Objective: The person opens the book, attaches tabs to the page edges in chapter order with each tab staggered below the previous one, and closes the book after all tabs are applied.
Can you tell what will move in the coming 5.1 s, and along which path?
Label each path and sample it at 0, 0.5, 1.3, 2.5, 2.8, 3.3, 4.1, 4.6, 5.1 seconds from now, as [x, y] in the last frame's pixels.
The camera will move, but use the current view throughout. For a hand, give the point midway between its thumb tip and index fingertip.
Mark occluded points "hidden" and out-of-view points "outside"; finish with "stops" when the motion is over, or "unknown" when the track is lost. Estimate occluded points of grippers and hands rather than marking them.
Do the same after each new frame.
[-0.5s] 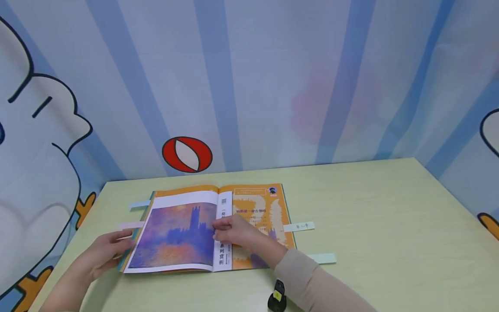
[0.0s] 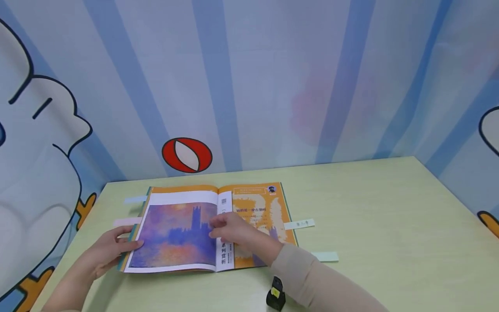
purple illustrated book with tabs: [214, 227] [214, 226] [214, 223] [219, 219] [222, 220] [228, 219] [238, 222] [242, 219] [250, 216]
left hand: [149, 230] [149, 223] [156, 208] [178, 193] [187, 191] [206, 189] [232, 194] [247, 208] [260, 226]
right hand: [211, 222] [206, 221] [190, 222] [190, 213] [194, 207] [204, 193] [229, 188] [242, 189] [262, 195]

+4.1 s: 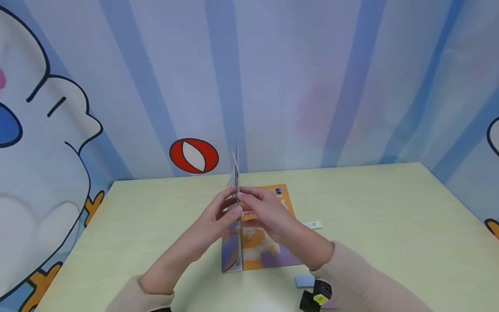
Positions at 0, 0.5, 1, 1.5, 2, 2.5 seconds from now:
purple illustrated book with tabs: [246, 222] [250, 219] [258, 217] [262, 219] [263, 222] [263, 224]
left hand: [241, 195] [256, 208] [268, 227] [259, 244] [252, 250] [251, 251]
right hand: [238, 188] [250, 190] [270, 196] [282, 205] [289, 215] [291, 223]

